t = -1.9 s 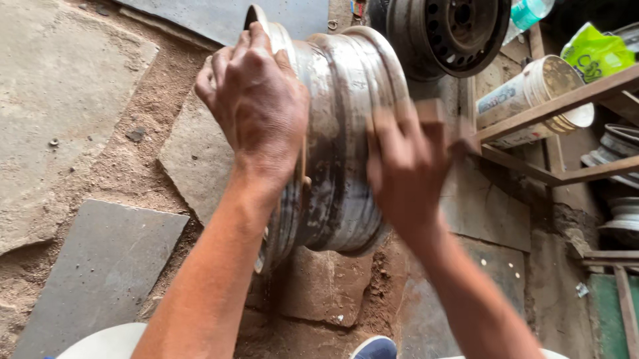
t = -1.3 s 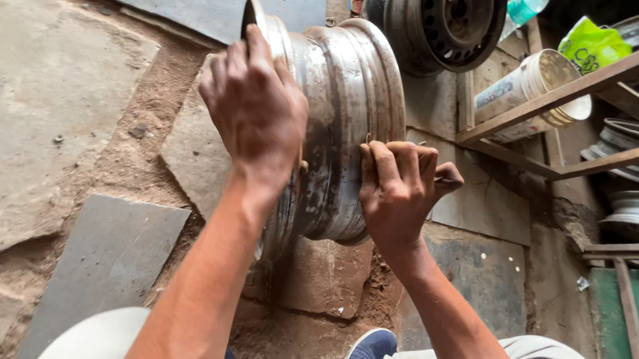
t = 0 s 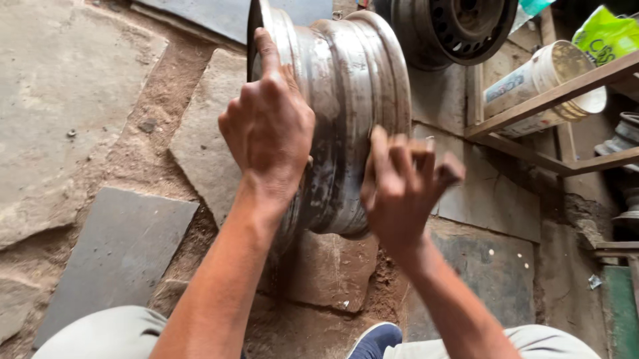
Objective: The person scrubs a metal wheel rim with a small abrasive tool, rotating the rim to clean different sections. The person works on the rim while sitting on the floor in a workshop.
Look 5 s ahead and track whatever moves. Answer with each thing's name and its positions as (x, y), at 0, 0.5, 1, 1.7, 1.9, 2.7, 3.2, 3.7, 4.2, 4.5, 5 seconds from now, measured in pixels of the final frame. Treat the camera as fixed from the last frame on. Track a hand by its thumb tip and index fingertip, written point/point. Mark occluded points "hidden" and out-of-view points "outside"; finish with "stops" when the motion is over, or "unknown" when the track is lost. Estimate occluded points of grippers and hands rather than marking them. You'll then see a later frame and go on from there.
silver rusty metal wheel rim: (329, 125) (331, 119) (332, 118) (331, 128) (331, 125) (329, 124) (331, 168) (330, 152) (330, 144) stops
small piece of abrasive: (376, 131) (374, 129) (368, 114) (353, 43) (346, 28) (352, 13) (373, 146) (374, 137) (373, 133) (362, 46) (345, 39)
left hand: (274, 76)/(255, 32) (276, 74)/(255, 29) (275, 68)/(254, 25) (287, 94)/(258, 53) (280, 79)/(256, 35) (285, 186)/(260, 151) (278, 123)/(242, 83) (288, 97)/(254, 56) (285, 81)/(249, 28) (281, 66)/(264, 29) (284, 78)/(242, 36)
right hand: (371, 146)/(382, 132) (373, 137)/(380, 124) (373, 126)/(374, 110) (358, 49)/(352, 49) (357, 34)/(345, 30) (353, 21)/(357, 16) (368, 157)/(380, 143) (374, 147)/(378, 145) (377, 154)/(378, 143) (369, 57)/(367, 67) (347, 48)/(344, 53)

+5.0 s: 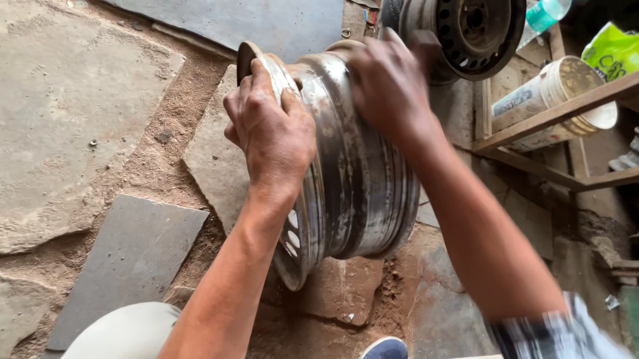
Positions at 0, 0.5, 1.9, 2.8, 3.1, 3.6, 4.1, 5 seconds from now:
silver rusty metal wheel rim: (334, 160) (336, 157) (335, 161) (336, 156) (337, 159) (339, 168) (338, 177) (338, 169)
small piece of abrasive: (351, 62) (344, 59) (363, 97) (370, 154) (363, 77) (353, 69) (349, 68) (337, 71)
left hand: (294, 98)/(258, 60) (285, 94)/(253, 54) (286, 89)/(261, 56) (287, 82)/(264, 49) (283, 82)/(261, 48) (291, 105)/(262, 68) (292, 116)/(266, 78) (286, 100)/(263, 67)
right hand: (353, 70)/(351, 74) (364, 68)/(356, 69) (361, 103)/(363, 109) (375, 156)/(374, 139) (354, 75)/(354, 81) (371, 81)/(364, 84) (360, 76)/(367, 93) (345, 68)/(343, 72)

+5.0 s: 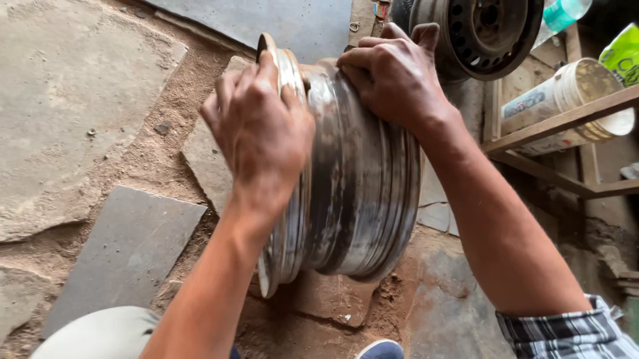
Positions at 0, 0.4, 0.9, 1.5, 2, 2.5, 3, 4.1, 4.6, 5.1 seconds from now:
silver rusty metal wheel rim: (337, 168) (336, 146) (334, 139) (330, 137) (330, 136) (329, 136) (333, 134) (340, 137) stops
small piece of abrasive: (340, 64) (371, 108) (369, 101) (358, 58) (359, 68) (359, 80) (372, 73) (381, 152) (368, 139) (364, 136)
left hand: (286, 93)/(262, 58) (289, 70)/(262, 23) (286, 66)/(264, 34) (287, 54)/(264, 26) (280, 39)/(270, 27) (283, 45)/(271, 29) (289, 50)/(271, 29) (293, 47)/(273, 26) (291, 54)/(274, 31) (292, 57)/(269, 31)
right hand: (348, 61)/(346, 66) (368, 121)/(369, 105) (372, 113)/(368, 100) (358, 73)/(359, 72) (359, 78)/(355, 71) (360, 91)/(361, 103) (368, 80)/(369, 78) (374, 164)/(385, 148) (370, 149)/(369, 131) (367, 144)/(362, 127)

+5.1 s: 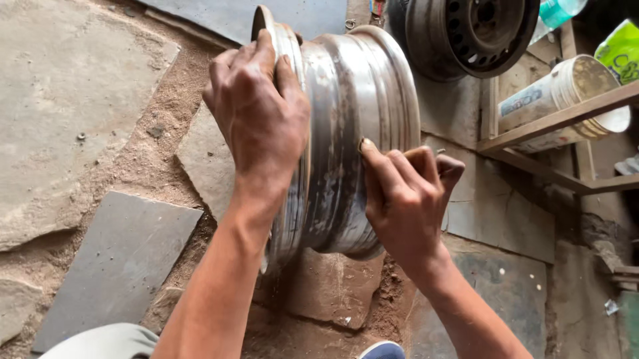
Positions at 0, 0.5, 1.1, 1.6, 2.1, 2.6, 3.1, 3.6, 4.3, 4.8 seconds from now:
silver rusty metal wheel rim: (337, 142) (337, 141) (334, 137) (333, 140) (335, 158) (333, 188) (324, 174) (320, 150) (317, 133) (330, 177)
small piece of abrasive: (363, 145) (348, 164) (338, 107) (369, 99) (376, 184) (378, 180) (353, 74) (348, 42) (339, 19) (376, 167)
left hand: (288, 63)/(264, 37) (283, 62)/(266, 35) (288, 59)/(266, 33) (285, 63)/(264, 35) (283, 85)/(241, 43) (291, 233)/(260, 191) (270, 121)/(238, 83) (254, 70)/(236, 50) (271, 182)/(240, 137) (289, 157)/(253, 112)
right hand: (367, 152)/(361, 135) (357, 170)/(348, 155) (346, 112)/(335, 106) (373, 104)/(377, 102) (378, 199)/(379, 179) (376, 209)/(381, 195) (356, 88)/(360, 82) (353, 62)/(350, 52) (336, 29)/(338, 23) (375, 181)/(375, 172)

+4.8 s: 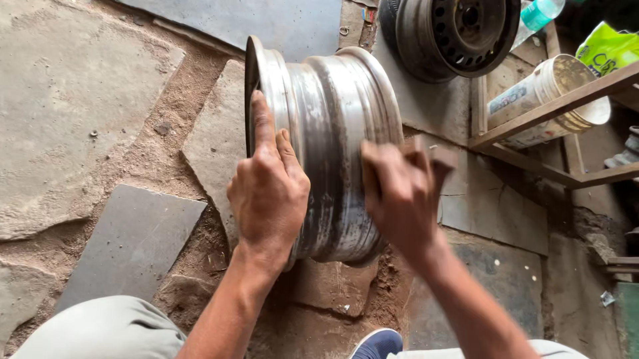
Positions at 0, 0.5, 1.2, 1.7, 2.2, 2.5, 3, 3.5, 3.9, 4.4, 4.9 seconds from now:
silver rusty metal wheel rim: (324, 155) (325, 147) (322, 136) (322, 131) (322, 121) (322, 116) (316, 120) (317, 110) (320, 120) (318, 121) (317, 108)
small piece of abrasive: (365, 148) (357, 132) (353, 64) (350, 47) (345, 36) (349, 137) (335, 131) (327, 104) (319, 141) (317, 134) (316, 97)
left hand: (287, 136)/(255, 97) (281, 108)/(258, 78) (271, 68)/(248, 39) (277, 81)/(250, 47) (275, 72)/(249, 40) (277, 69)/(253, 35) (290, 95)/(258, 58) (277, 68)/(246, 35) (272, 64)/(251, 25) (270, 52)/(246, 16) (270, 53)/(247, 22)
right hand: (365, 160)/(365, 153) (363, 144)/(359, 139) (359, 75)/(359, 78) (364, 62)/(361, 69) (347, 42)/(345, 30) (345, 146)/(348, 137) (342, 152)/(340, 132) (324, 122)/(323, 106) (320, 157)/(319, 137) (317, 147)/(322, 130) (314, 121)/(321, 101)

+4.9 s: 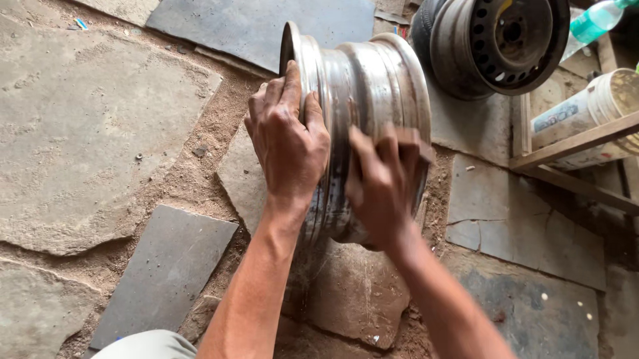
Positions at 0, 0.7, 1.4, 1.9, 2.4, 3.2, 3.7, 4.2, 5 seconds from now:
small piece of abrasive: (353, 131) (341, 66) (336, 142) (342, 124) (349, 108) (338, 97) (339, 100) (339, 134) (347, 54)
left hand: (311, 90)/(290, 63) (311, 93)/(292, 63) (308, 92)/(291, 66) (307, 72)/(290, 48) (302, 64)/(282, 41) (298, 57)/(280, 36) (302, 63)/(284, 41) (303, 64)/(285, 42) (303, 58)/(287, 38)
right hand: (351, 154)/(359, 135) (342, 75)/(343, 72) (341, 160)/(339, 140) (347, 143)/(344, 126) (348, 139)/(352, 115) (348, 112)/(338, 96) (355, 130)/(343, 95) (353, 152)/(342, 127) (348, 61)/(349, 67)

